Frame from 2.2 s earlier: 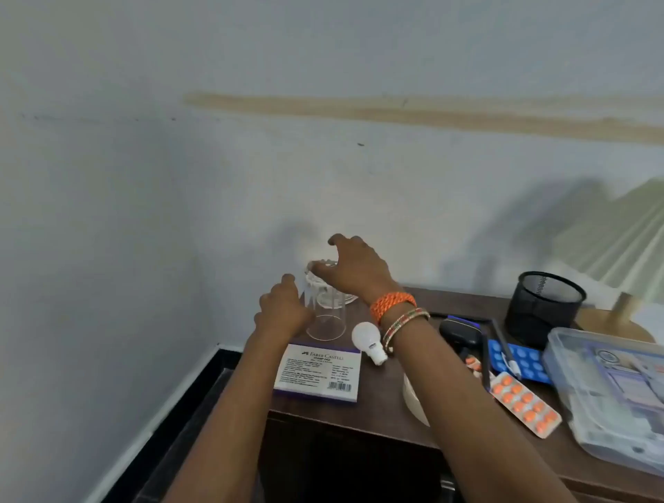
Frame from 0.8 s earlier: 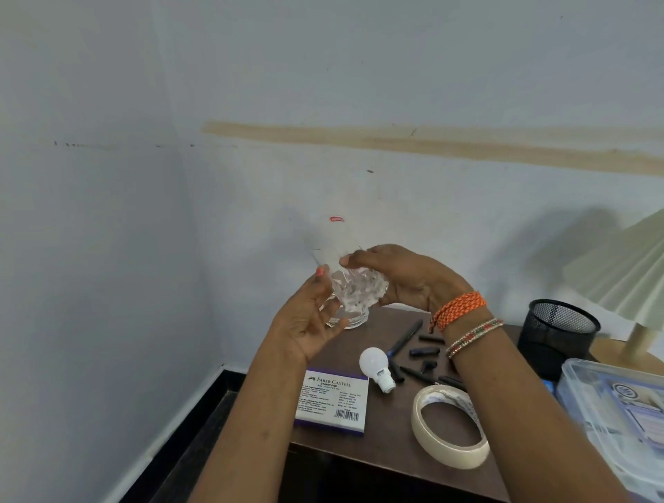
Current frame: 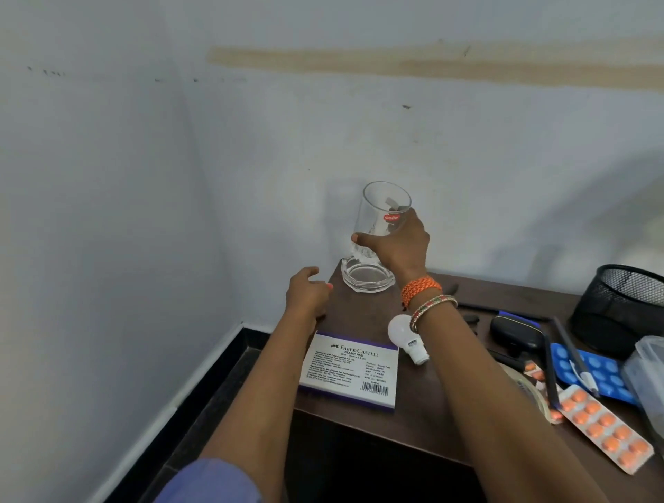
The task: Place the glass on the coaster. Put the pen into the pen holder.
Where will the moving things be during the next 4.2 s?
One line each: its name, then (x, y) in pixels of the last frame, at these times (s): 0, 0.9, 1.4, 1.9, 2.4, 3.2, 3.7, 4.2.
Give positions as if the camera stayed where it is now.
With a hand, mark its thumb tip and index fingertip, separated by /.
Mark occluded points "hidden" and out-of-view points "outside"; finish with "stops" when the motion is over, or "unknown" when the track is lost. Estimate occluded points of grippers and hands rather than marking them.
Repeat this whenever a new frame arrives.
clear drinking glass: (380, 221) (370, 244) stops
black mesh pen holder: (620, 310) (620, 310) (620, 310) (620, 310) (620, 310) (609, 304) (578, 261) (474, 238)
left hand: (329, 286)/(318, 268) (340, 283)/(354, 273) (340, 284)/(355, 273) (343, 288)/(357, 275) (404, 248)/(413, 254) (519, 298)/(531, 281) (468, 290)/(482, 285) (396, 285)/(409, 286)
right hand: (352, 231)/(389, 212) (348, 255)/(380, 236) (351, 260)/(381, 236) (358, 259)/(384, 242) (454, 201)/(467, 183) (640, 303)/(634, 290) (608, 257)/(601, 246) (493, 249)/(485, 243)

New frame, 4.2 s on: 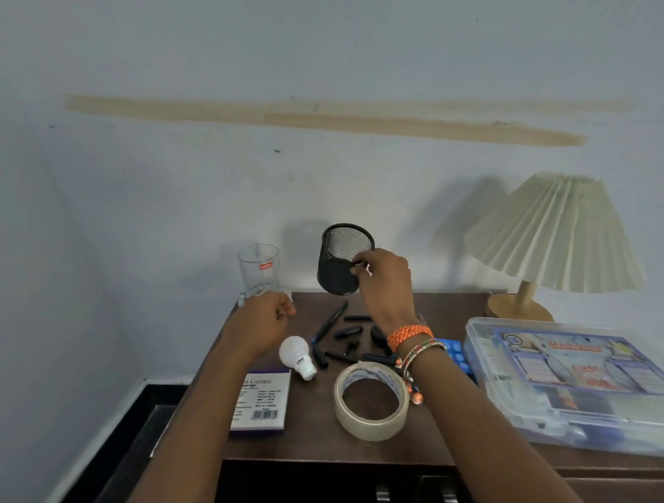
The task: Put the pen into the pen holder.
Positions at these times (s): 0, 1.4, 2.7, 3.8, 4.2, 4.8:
black mesh pen holder: (344, 259) (330, 288) stops
black pen with blue tip: hidden hidden (414, 365) (357, 299) (322, 295) (326, 319)
left hand: (284, 311)/(296, 309) (284, 323)/(298, 324) (369, 338)/(387, 343) (363, 302)/(369, 299) (322, 295)/(326, 294) (328, 318)/(332, 314)
right hand: (358, 267)/(353, 263) (344, 288)/(343, 265) (419, 336)/(434, 326) (355, 322)/(352, 318) (389, 310)/(382, 309) (378, 351)/(387, 342)

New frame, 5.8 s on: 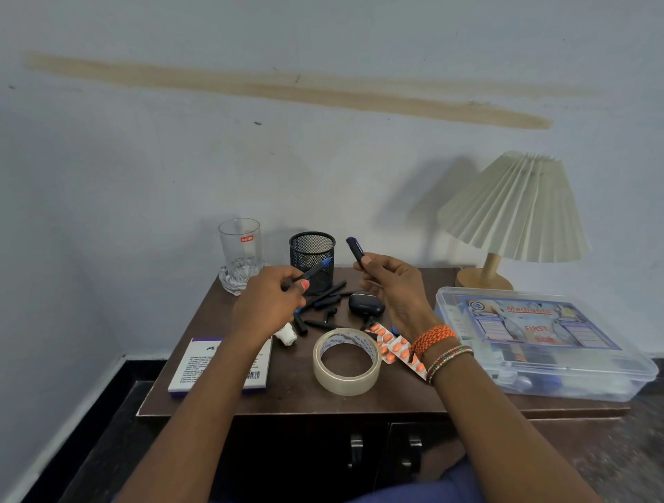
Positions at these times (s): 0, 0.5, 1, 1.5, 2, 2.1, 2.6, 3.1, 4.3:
black pen with blue tip: (305, 276) (315, 278) (316, 278) (325, 273) (328, 274) (326, 272) (324, 271) (320, 270) (315, 253)
black pen cap with blue clip: (356, 250) (378, 257) (370, 250) (370, 248) (372, 247) (379, 244) (345, 253) (345, 254) (348, 236)
left hand: (306, 277)/(309, 278) (309, 286)/(316, 284) (310, 288)/(320, 277) (319, 283)/(329, 267) (322, 282)/(329, 266) (321, 281)/(327, 266) (325, 277)/(333, 274) (318, 271)/(323, 279) (280, 271)/(287, 270)
right hand: (363, 261)/(361, 258) (361, 265)/(378, 232) (355, 260)/(367, 241) (359, 258)/(372, 230) (361, 255)/(373, 227) (367, 253)/(380, 226) (340, 261)/(346, 229) (367, 280)/(354, 250) (354, 227)/(363, 230)

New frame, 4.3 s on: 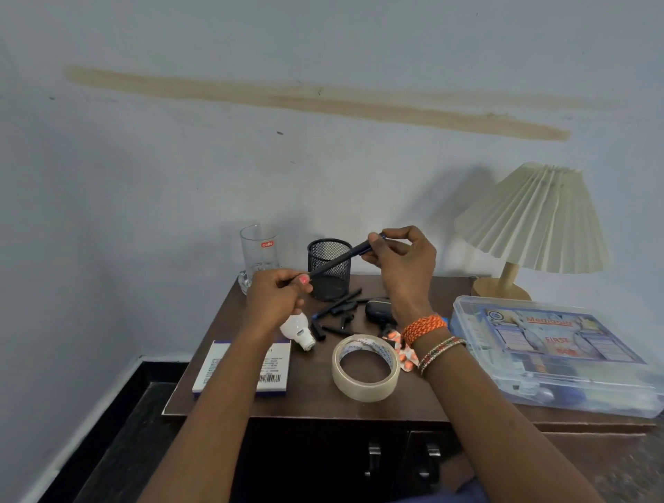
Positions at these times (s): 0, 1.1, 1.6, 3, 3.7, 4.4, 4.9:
black pen with blue tip: (337, 260) (323, 263) stops
black pen cap with blue clip: (368, 244) (317, 238) stops
black pen with blue tip: (338, 303) (338, 303) (338, 303) (332, 257) (304, 275) stops
black pen cap with blue clip: (344, 308) (344, 308) (344, 308) (344, 308) (344, 308) (340, 244) (349, 235)
left hand: (301, 277)/(307, 276) (285, 251)/(297, 252) (283, 256)/(296, 256) (323, 280)/(333, 268) (300, 288)/(305, 290) (293, 283)/(304, 282) (300, 284)/(307, 278)
right hand: (375, 235)/(384, 238) (315, 229)/(316, 224) (337, 220)/(328, 219) (339, 242)/(335, 240) (352, 290)/(338, 291) (341, 243)/(342, 233) (353, 233)/(363, 228)

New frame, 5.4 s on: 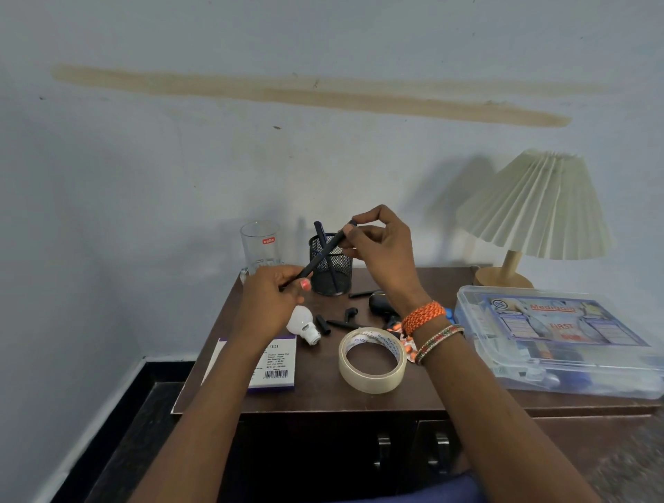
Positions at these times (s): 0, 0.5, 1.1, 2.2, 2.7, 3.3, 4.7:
black pen with blue tip: (311, 265) (353, 271) (355, 257) (353, 257) (353, 223) (339, 255) (334, 256)
black pen cap with blue clip: (340, 235) (365, 249) hidden (393, 237) (369, 201) (338, 229) (326, 230)
left hand: (305, 279)/(312, 272) (342, 280)/(353, 285) (351, 267)/(359, 265) (319, 269)/(321, 273) (303, 265)/(310, 271) (299, 256)/(305, 260) (322, 275)/(329, 281)
right hand: (348, 229)/(354, 227) (371, 223)/(382, 242) (380, 193)/(392, 213) (372, 231)/(402, 226) (367, 212)/(372, 184) (335, 222)/(335, 221) (413, 278)/(401, 278)

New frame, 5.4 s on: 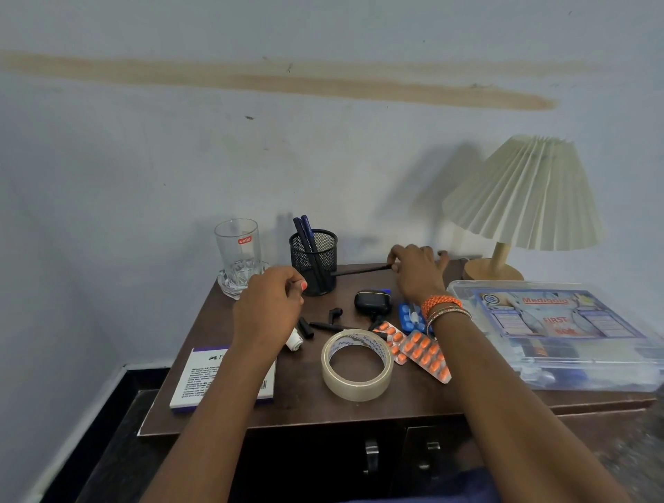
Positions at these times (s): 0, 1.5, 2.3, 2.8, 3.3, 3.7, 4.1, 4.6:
slim black pen: (363, 271) (265, 280) (266, 281) (278, 278) (277, 277) (278, 280) (280, 278) (294, 272)
black pen cap: (305, 329) hidden (314, 260) (313, 249) (309, 249) (304, 257) (298, 262) (312, 248)
left hand: (299, 278)/(307, 284) (255, 281)/(257, 283) (256, 282)/(259, 284) (263, 280)/(265, 283) (263, 281)/(266, 282) (266, 281)/(269, 282) (276, 279)/(279, 281) (289, 271)/(298, 281)
right hand: (403, 266)/(391, 261) (297, 323)/(300, 319) (311, 265)/(308, 248) (317, 244)/(318, 237) (320, 243)/(320, 235) (313, 248)/(312, 239) (304, 255)/(301, 245) (326, 229)/(322, 235)

